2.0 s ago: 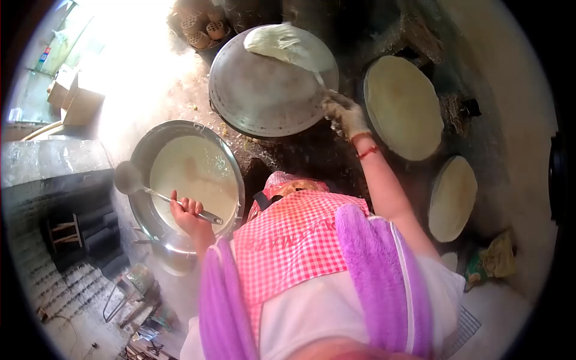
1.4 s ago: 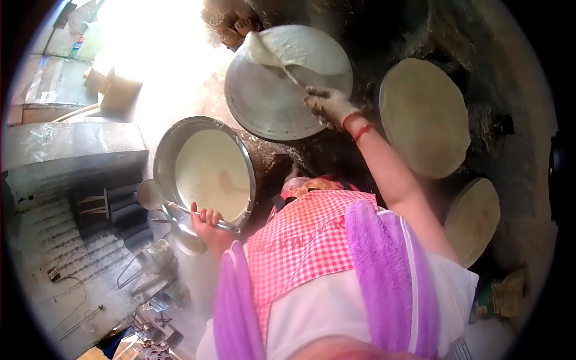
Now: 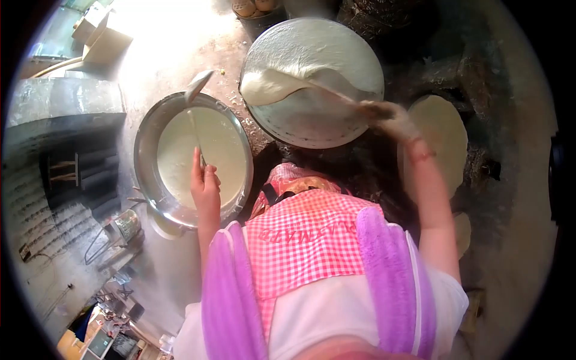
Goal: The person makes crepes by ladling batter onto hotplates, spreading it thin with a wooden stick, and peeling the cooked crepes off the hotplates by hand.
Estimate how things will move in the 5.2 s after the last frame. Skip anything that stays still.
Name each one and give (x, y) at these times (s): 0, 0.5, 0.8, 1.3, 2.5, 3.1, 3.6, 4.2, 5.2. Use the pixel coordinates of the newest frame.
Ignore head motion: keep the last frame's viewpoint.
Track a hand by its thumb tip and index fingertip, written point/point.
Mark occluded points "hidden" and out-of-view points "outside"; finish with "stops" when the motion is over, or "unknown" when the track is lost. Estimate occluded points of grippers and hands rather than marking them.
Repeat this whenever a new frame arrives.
metal ladle: (193, 117) (251, 147) (299, 146) (154, 194) (197, 181) (294, 111) (301, 171) (283, 129) (453, 226)
flat wooden spreading stick: (322, 88) (318, 127) (374, 148) (281, 128) (391, 120) (333, 113) (312, 135) (343, 174) (444, 291)
thin round crepe: (462, 234) (462, 234) (462, 234) (462, 234) (462, 234) (462, 234) (462, 234) (462, 234) (442, 254)
left hand: (209, 164)/(200, 150) (247, 198)/(241, 178) (274, 183)/(278, 165) (169, 207)/(175, 198) (227, 214)/(227, 202) (286, 155)/(292, 143) (304, 173)/(310, 176) (238, 155)/(270, 152) (444, 231)/(441, 232)
right hand: (371, 120)/(362, 105) (356, 171)/(353, 151) (331, 187)/(336, 182) (283, 176)/(281, 176) (376, 161)/(377, 148) (340, 159)/(341, 142) (324, 180)/(320, 168) (327, 226)/(334, 215) (436, 277)/(434, 277)

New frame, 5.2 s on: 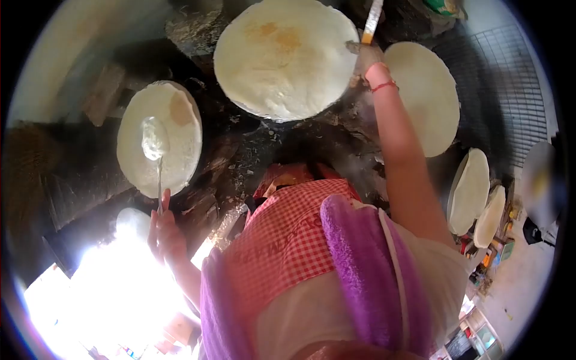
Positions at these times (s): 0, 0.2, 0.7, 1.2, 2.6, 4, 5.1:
metal ladle: (159, 166) (152, 173) (153, 164) (320, 170) (485, 189) (298, 38) (163, 101)
flat wooden spreading stick: (373, 18) (373, 8) (458, 70) (529, 213) (503, 196) (369, 40) (329, 65)
thin round crepe: (286, 58) (284, 55) (297, 72) (470, 184) (492, 215) stops
left hand: (152, 214)/(168, 190) (149, 215)/(163, 192) (147, 203)/(162, 184) (291, 210)/(314, 199) (479, 208)/(480, 202) (279, 53)/(302, 52) (181, 130)/(187, 119)
right hand: (343, 45)/(351, 41) (343, 41)/(357, 36) (405, 85)/(392, 71) (510, 214)/(512, 206) (484, 225)/(487, 220) (374, 79)/(376, 73) (327, 107)/(336, 91)

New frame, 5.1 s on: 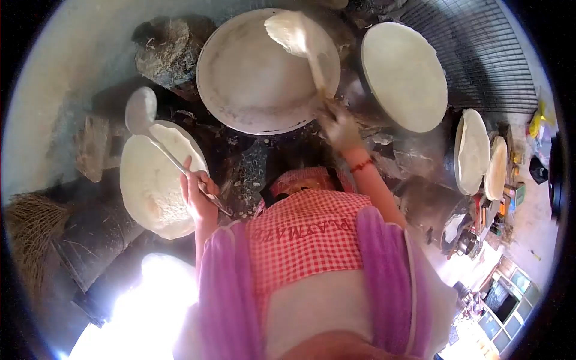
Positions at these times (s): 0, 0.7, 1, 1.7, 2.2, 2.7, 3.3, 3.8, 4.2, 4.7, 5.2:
metal ladle: (160, 146) (139, 213) (146, 214) (177, 249) (161, 244) (151, 209) (216, 145) (284, 149) (177, 250) (181, 273) (202, 242)
flat wooden spreading stick: (315, 67) (318, 45) (313, 54) (257, 56) (254, 76) (290, 45) (257, 93) (354, 99) (247, 138) (324, 75) (333, 72)
left hand: (188, 170)/(190, 157) (183, 219)/(179, 207) (194, 217)/(186, 205) (225, 242)/(213, 232) (205, 240)/(196, 230) (198, 219)/(191, 208) (242, 185)/(224, 170) (288, 187)/(277, 168) (208, 261)/(205, 246) (212, 275)/(208, 260) (236, 253)/(233, 237)
right hand: (323, 110)/(328, 91) (321, 84)/(321, 71) (318, 74)/(314, 71) (296, 84)/(292, 85) (307, 89)/(298, 81) (318, 61)/(308, 52) (311, 93)/(298, 82) (350, 150)/(340, 148) (268, 168)/(269, 172) (343, 107)/(346, 111) (340, 95)/(344, 101)

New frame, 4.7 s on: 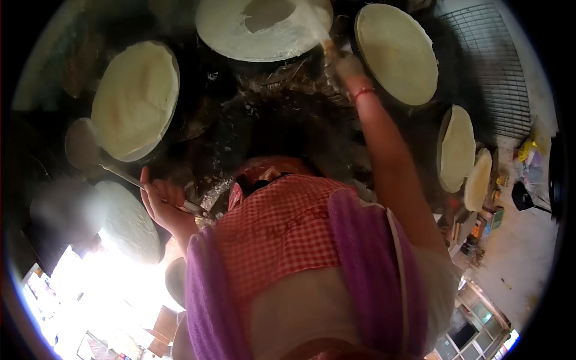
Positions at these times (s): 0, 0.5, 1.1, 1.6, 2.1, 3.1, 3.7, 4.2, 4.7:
metal ladle: (112, 171) (144, 129) (109, 173) (117, 164) (197, 61) (132, 131) (145, 273) (128, 216) (335, 124)
flat wooden spreading stick: (315, 25) (323, 17) (326, 21) (279, 22) (269, 34) (220, 58) (107, 164) outside (451, 104)
thin round crepe: (135, 101) (135, 101) (135, 101) (135, 101) (135, 101) (135, 101) (138, 95) (162, 6) (377, 66)
left hand: (144, 184)/(146, 168) (176, 153)/(179, 139) (142, 187)/(142, 173) (153, 178)/(150, 167) (224, 95)/(228, 84) (146, 169)/(161, 146) (167, 288)/(160, 274) (149, 245)/(150, 230) (305, 162)/(334, 149)
right hand: (328, 56)/(331, 64) (326, 37)/(330, 47) (318, 54)/(319, 47) (293, 53)/(293, 45) (310, 62)/(303, 57) (263, 97)/(259, 89) (137, 135)/(128, 127) outside (539, 182)/(538, 180)

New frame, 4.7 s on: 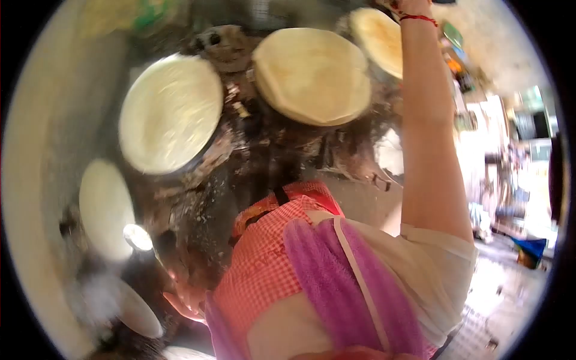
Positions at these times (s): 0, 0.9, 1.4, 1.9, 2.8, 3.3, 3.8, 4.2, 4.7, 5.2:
metal ladle: (155, 255) (186, 59) (203, 128) (207, 234) (236, 353) outside (294, 337) (290, 359) outside outside
flat wooden spreading stick: (168, 130) (418, 45) (374, 20) (330, 51) (218, 158) (264, 359) (276, 348) (276, 351) outside (184, 343)
thin round crepe: (140, 179) (397, 36) (397, 36) (397, 36) hidden hidden hidden hidden hidden hidden
thin round crepe: (311, 76) (311, 76) (335, 50) (354, 47) (382, 44) stops
left hand: (163, 290)/(170, 266) (198, 127)/(213, 102) (201, 177)/(220, 149) unknown
right hand: outside (402, 56)/(402, 56) (369, 36)/(367, 28) unknown

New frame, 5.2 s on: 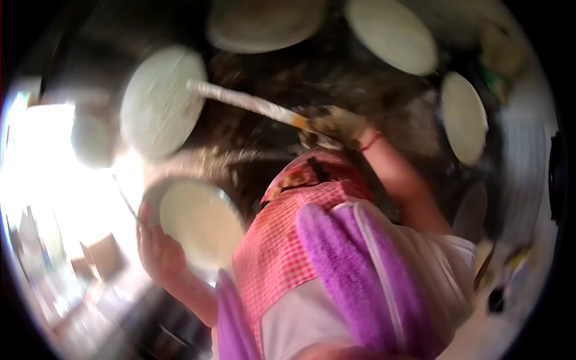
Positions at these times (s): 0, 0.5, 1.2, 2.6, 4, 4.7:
metal ladle: (115, 180) outside (205, 5) (147, 48) (180, 46) (256, 54)
flat wooden spreading stick: (250, 103) (332, 12) outside outside (258, 20) (322, 55)
left hand: (143, 224)/(149, 199) outside (212, 14)/(218, 12) (178, 69)/(180, 62) (191, 81)/(180, 69) (249, 96)/(244, 76)
right hand: (314, 124)/(297, 123) (349, 56)/(341, 57) (294, 22)/(293, 17) (285, 17)/(286, 21) (303, 22)/(295, 17) (331, 96)/(331, 91)

